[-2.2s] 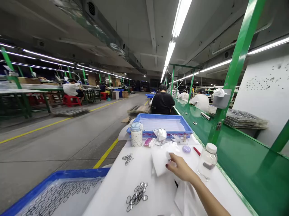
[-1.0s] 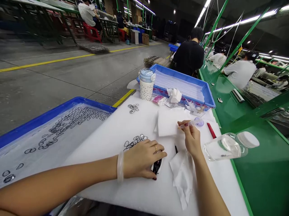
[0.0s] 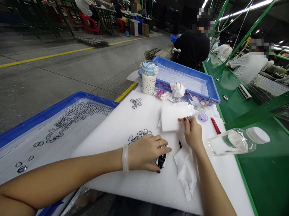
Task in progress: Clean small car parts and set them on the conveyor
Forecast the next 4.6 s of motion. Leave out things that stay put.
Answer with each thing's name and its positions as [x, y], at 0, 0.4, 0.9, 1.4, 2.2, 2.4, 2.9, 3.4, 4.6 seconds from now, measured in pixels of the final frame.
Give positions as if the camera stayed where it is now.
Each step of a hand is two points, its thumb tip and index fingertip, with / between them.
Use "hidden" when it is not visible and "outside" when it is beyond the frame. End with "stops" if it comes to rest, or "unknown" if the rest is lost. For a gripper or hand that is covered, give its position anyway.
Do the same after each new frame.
black and white toy car: [162, 160] [164, 157] [167, 151] [167, 149] [167, 150] [167, 150] [167, 149] [167, 157] [164, 156]
clear plastic syringe: [194, 116] [208, 121] [193, 140] [190, 142] [189, 144] [189, 145] [188, 146] [203, 127] [181, 125]
white wiping cloth: [186, 171] [186, 171] [186, 171] [186, 171] [186, 171] [186, 171] [186, 171] [186, 171] [189, 144]
left hand: [159, 172]/[170, 151] [167, 169]/[170, 148] [172, 160]/[168, 148] [174, 158]/[165, 150] [173, 157]/[166, 150] [172, 158]/[165, 150] [172, 157]/[163, 151] [173, 169]/[167, 150] [164, 168]/[169, 146]
right hand: [184, 118]/[183, 121] [198, 123]/[195, 121] [209, 128]/[194, 149] [208, 135]/[191, 151] [206, 138]/[190, 154] [206, 138]/[190, 154] [204, 140]/[189, 157] [217, 126]/[191, 128] [191, 129]/[198, 139]

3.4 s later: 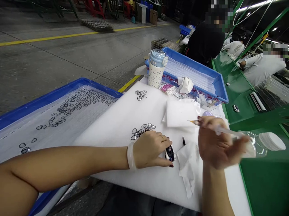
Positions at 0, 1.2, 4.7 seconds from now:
clear plastic syringe: [218, 128] [187, 123] [187, 123]
white wiping cloth: [188, 166] [195, 143] [241, 163]
left hand: [175, 166]/[170, 146] [165, 164]/[172, 142] [146, 144]/[145, 153]
right hand: [235, 129]/[202, 128] [197, 127]/[203, 138] [257, 148]/[251, 148]

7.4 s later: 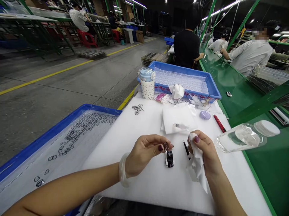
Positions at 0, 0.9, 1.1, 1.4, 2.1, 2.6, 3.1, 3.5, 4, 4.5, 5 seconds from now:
white wiping cloth: [197, 163] [177, 158] [178, 156] [177, 156] stops
left hand: [165, 147]/[168, 144] [172, 161]/[171, 157] [169, 158]/[172, 147] [168, 158]/[172, 146] [167, 158]/[171, 147] [167, 157]/[171, 147] [167, 157]/[171, 147] [167, 157]/[171, 147] [167, 160]/[175, 148] [168, 159]/[171, 152] [167, 157]/[169, 152]
right hand: [193, 136]/[192, 142] [179, 160]/[178, 165] [177, 158]/[179, 164] [176, 157]/[180, 164] [175, 157]/[178, 163] [175, 156]/[178, 163] [175, 156]/[179, 163] [174, 156]/[178, 162] [176, 157]/[179, 163] [173, 156]/[176, 161] [171, 157]/[175, 159]

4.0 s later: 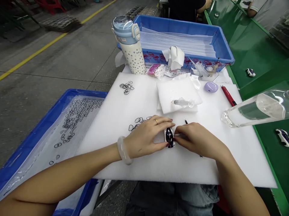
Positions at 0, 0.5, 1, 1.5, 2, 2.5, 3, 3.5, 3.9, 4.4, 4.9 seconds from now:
black and white toy car: [169, 137] [167, 139] [166, 139] [166, 138] [166, 138] [166, 138] [166, 139] [164, 139] stops
white wiping cloth: [177, 136] [178, 135] [178, 135] [178, 135] [197, 119] stops
left hand: [168, 141]/[176, 128] [168, 140]/[171, 132] [168, 138]/[170, 132] stops
right hand: [177, 137]/[181, 143] [174, 137]/[178, 141] [172, 138]/[176, 139] [172, 138]/[176, 138] [204, 110]/[205, 113] [175, 137]/[179, 142] [175, 136]/[176, 141] [176, 138]/[178, 142] [173, 139]/[177, 140] stops

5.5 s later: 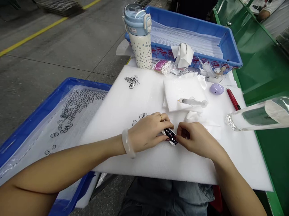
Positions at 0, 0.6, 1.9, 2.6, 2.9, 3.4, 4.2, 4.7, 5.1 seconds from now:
black and white toy car: [170, 136] [169, 136] outside outside outside outside hidden hidden hidden
black and white toy car: hidden hidden outside [172, 161] [171, 160] [178, 152] stops
clear plastic syringe: [193, 102] [193, 102] [193, 102] [193, 102] [202, 99] [230, 157] [222, 161] [225, 167] [225, 168]
right hand: [177, 137]/[181, 139] [174, 136]/[179, 139] outside [190, 120]/[194, 105] [193, 101]/[186, 104] outside/[213, 166] [268, 167]/[215, 172] [275, 175]/[215, 177] [282, 181]/[214, 177]

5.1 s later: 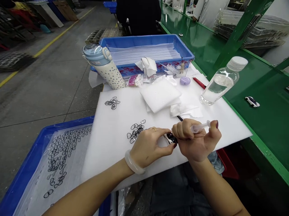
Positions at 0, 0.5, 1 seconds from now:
black and white toy car: [171, 138] [171, 138] [172, 146]
clear plastic syringe: [196, 128] [192, 131] [164, 86]
left hand: [173, 144]/[172, 135] [173, 143]/[172, 135] [172, 154]/[172, 139]
right hand: [216, 115]/[194, 138] [225, 125]/[195, 143] [173, 82]/[169, 85]

